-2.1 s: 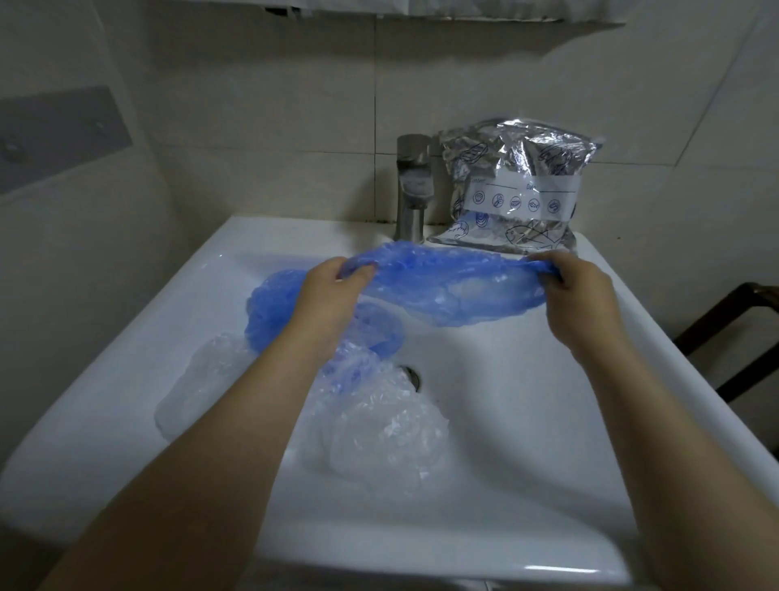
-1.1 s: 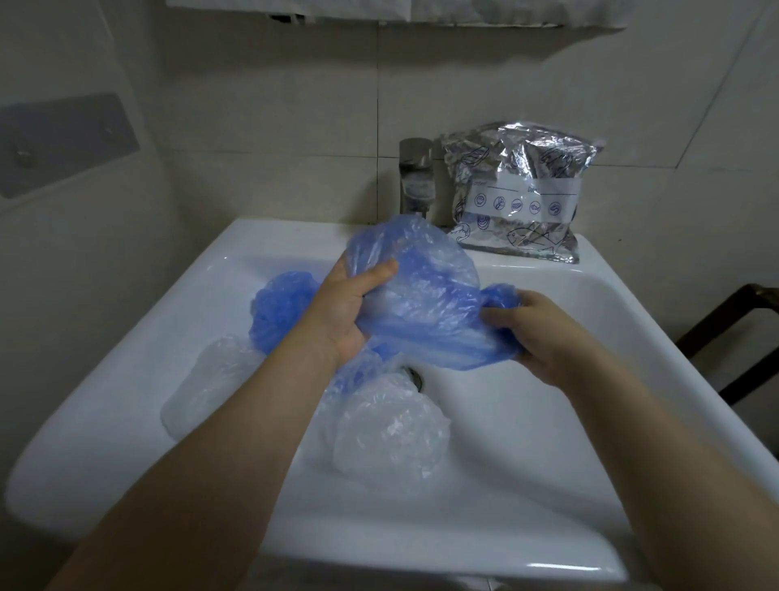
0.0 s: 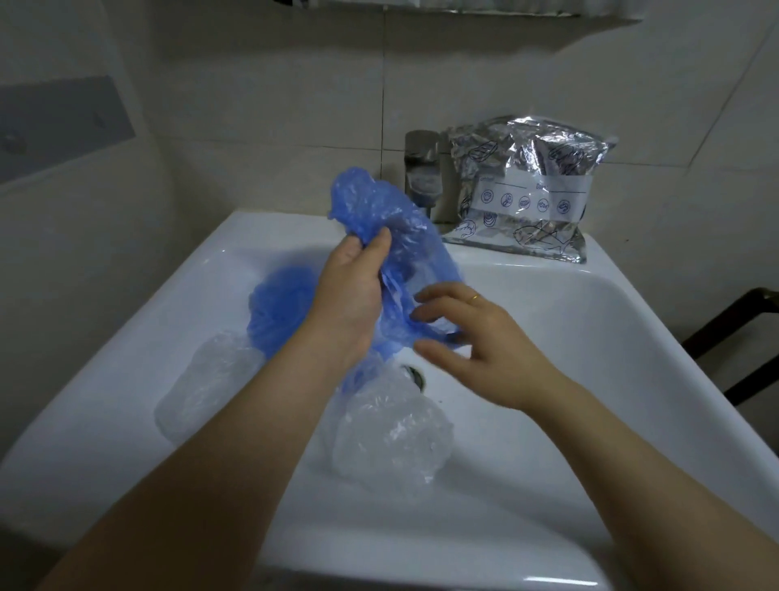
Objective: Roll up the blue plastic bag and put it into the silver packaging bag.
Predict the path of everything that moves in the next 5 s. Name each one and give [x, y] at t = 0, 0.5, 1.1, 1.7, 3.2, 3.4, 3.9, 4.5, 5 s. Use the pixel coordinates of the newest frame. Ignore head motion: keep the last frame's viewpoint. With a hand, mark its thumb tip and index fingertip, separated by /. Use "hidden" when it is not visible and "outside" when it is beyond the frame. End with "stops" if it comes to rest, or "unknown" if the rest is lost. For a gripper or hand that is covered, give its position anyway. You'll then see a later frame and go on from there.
blue plastic bag: [402, 258] [433, 249] [437, 250] [450, 221] [489, 251] [466, 354] [468, 317] [456, 311] [466, 304]
left hand: [386, 229]/[403, 218] [419, 227]/[430, 218] [424, 288]/[435, 276] [416, 274]/[444, 268] [426, 306]/[435, 296] [432, 280]/[429, 321] [423, 291]/[421, 268] [415, 284]/[424, 272] [404, 277]/[431, 268]
right hand: [413, 340]/[407, 326] [478, 276]/[464, 268] [471, 289]/[465, 296] [526, 278]/[496, 269] [554, 308]/[531, 288] [539, 325]/[512, 332] [522, 278]/[532, 270] [497, 288]/[495, 289] [521, 275]/[519, 275]

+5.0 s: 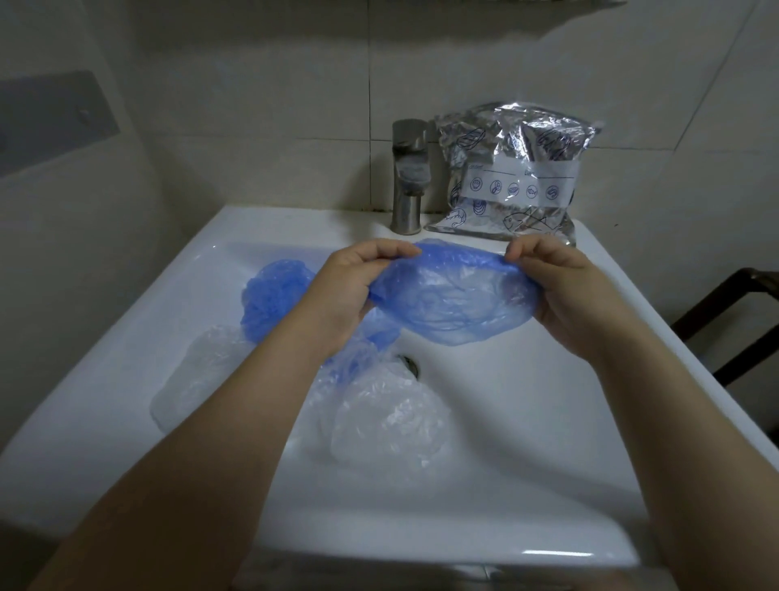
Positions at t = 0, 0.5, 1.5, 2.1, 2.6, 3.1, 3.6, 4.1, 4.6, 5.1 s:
blue plastic bag: [455, 290] [452, 286] [453, 276] [457, 267] [449, 277] [451, 285] [452, 281] [458, 293] [450, 300] [446, 277]
left hand: [394, 266]/[420, 255] [412, 284]/[408, 256] [401, 267]/[422, 240] [413, 275]/[420, 227] [398, 268]/[412, 254] [404, 268]/[427, 274] [424, 297]/[433, 259] [433, 291]/[443, 270] [441, 304]/[436, 292] [429, 284]/[431, 264]
right hand: [510, 261]/[507, 260] [487, 294]/[492, 271] [513, 247]/[514, 246] [486, 279]/[494, 249] [486, 274]/[487, 273] [496, 257]/[494, 268] [479, 292]/[483, 280] [491, 280]/[493, 265] [455, 296]/[471, 293] [465, 283]/[469, 278]

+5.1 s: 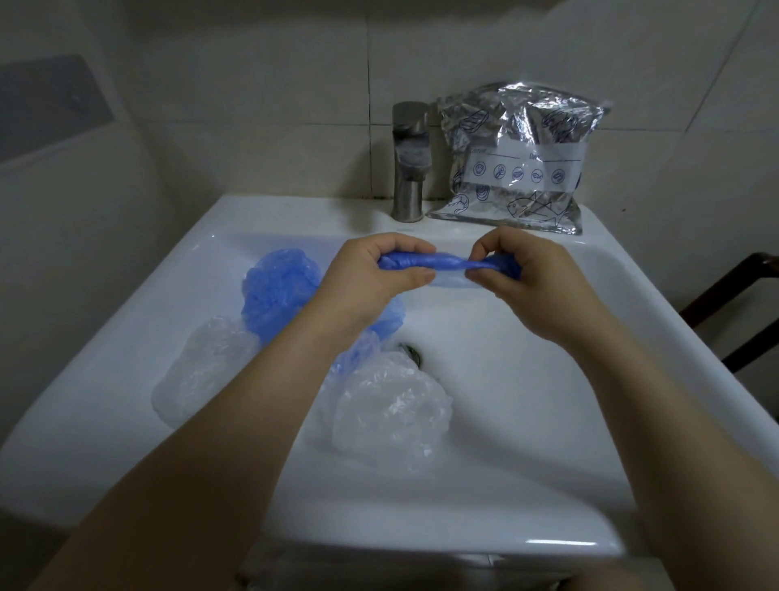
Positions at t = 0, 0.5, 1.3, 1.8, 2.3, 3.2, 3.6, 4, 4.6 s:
blue plastic bag: [448, 264] [430, 273] [415, 259] [404, 260] [412, 264] [413, 257] [413, 252] [440, 259] [456, 309]
left hand: [430, 272]/[433, 250] [416, 247]/[404, 220] [428, 268]/[431, 272] [400, 266]/[402, 264] [420, 284]/[420, 276] [422, 267]/[430, 268] [427, 273]/[433, 271] [454, 287]/[461, 283] [442, 327]/[463, 318]
right hand: [468, 270]/[471, 264] [452, 288]/[461, 294] [428, 300]/[428, 289] [431, 307]/[421, 286] [426, 316]/[418, 306] [429, 295]/[434, 294] [435, 288]/[437, 288] [445, 281]/[452, 274] [467, 306]/[462, 295]

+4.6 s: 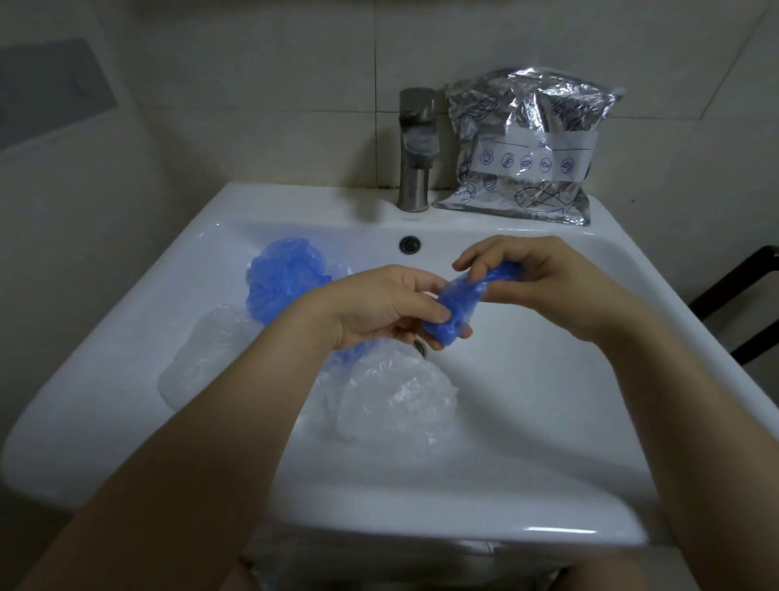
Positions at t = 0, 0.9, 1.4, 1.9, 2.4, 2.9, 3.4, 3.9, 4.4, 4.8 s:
blue plastic bag: [463, 299] [439, 265] [435, 265] [442, 259] [448, 261] [443, 253] [455, 263] [451, 264] [467, 259] [515, 178]
left hand: [447, 317]/[469, 308] [441, 277]/[457, 250] [433, 248]/[453, 250] [434, 264]/[424, 243] [445, 269]/[448, 261] [438, 256]/[456, 253] [446, 263]/[454, 258] [457, 271]/[463, 255] [475, 249]/[483, 243] [508, 163]/[515, 157]
right hand: [473, 295]/[468, 284] [449, 286]/[448, 262] [449, 266]/[435, 258] [439, 290]/[440, 287] [447, 276]/[466, 259] [447, 273]/[450, 259] [463, 250]/[460, 271] [451, 254]/[445, 270] [468, 256]/[459, 253] [510, 182]/[509, 176]

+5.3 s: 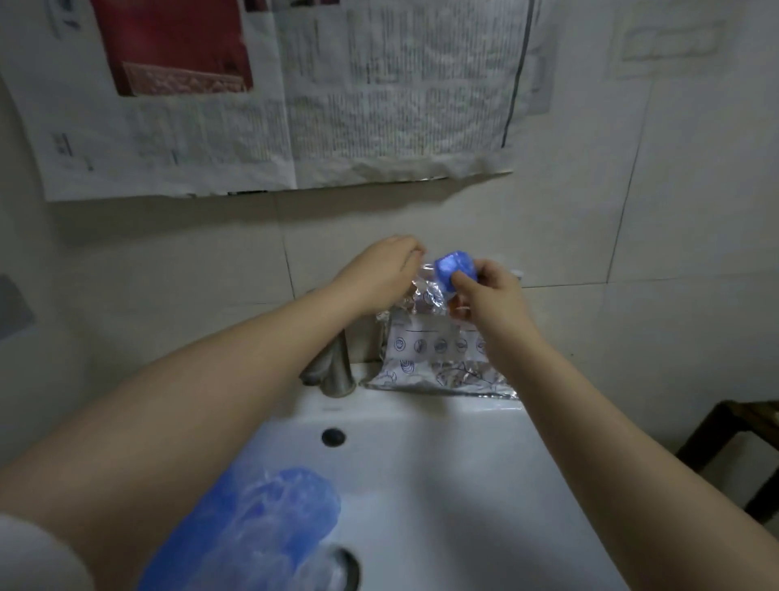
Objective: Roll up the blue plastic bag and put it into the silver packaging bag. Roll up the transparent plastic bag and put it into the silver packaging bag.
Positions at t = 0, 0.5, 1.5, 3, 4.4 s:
blue plastic bag: [455, 271] [434, 237] hidden hidden hidden
silver packaging bag: [441, 335] [439, 330] [417, 336] [387, 376] [387, 376]
left hand: [417, 258]/[418, 252] [401, 294]/[398, 280] [392, 280]/[403, 257] [329, 513]/[335, 479] [270, 463]/[265, 480]
right hand: [452, 277]/[450, 273] [437, 238]/[434, 228] [414, 320]/[417, 317] [375, 539]/[353, 540] [441, 471]/[430, 473]

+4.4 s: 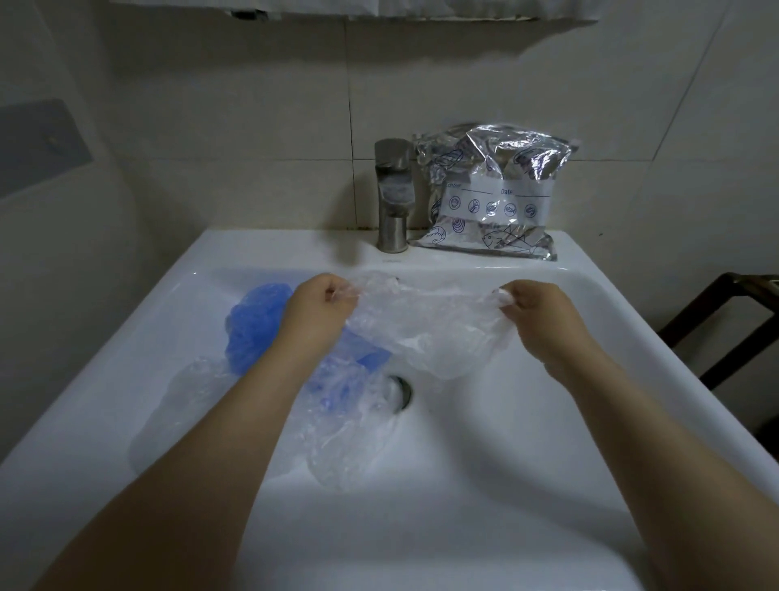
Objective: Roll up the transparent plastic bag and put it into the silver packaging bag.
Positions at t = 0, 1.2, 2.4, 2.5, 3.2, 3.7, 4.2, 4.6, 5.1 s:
transparent plastic bag: [428, 324] [431, 312] [414, 301] [421, 301] [444, 272] [482, 215] [409, 206] [437, 240] [440, 217]
left hand: [351, 291]/[352, 300] [362, 271]/[363, 296] [323, 251]/[354, 268] [339, 263]/[352, 265] [333, 257]/[347, 248] [422, 278]/[417, 254] [371, 254]/[389, 247] [415, 297]/[411, 289] [394, 280]/[409, 283]
right hand: [502, 299]/[489, 302] [489, 285]/[472, 273] [492, 289]/[483, 277] [489, 291]/[479, 279] [518, 248]/[497, 231] [396, 340]/[387, 301] [443, 279]/[445, 276] [440, 302]/[442, 306] [465, 289]/[451, 292]

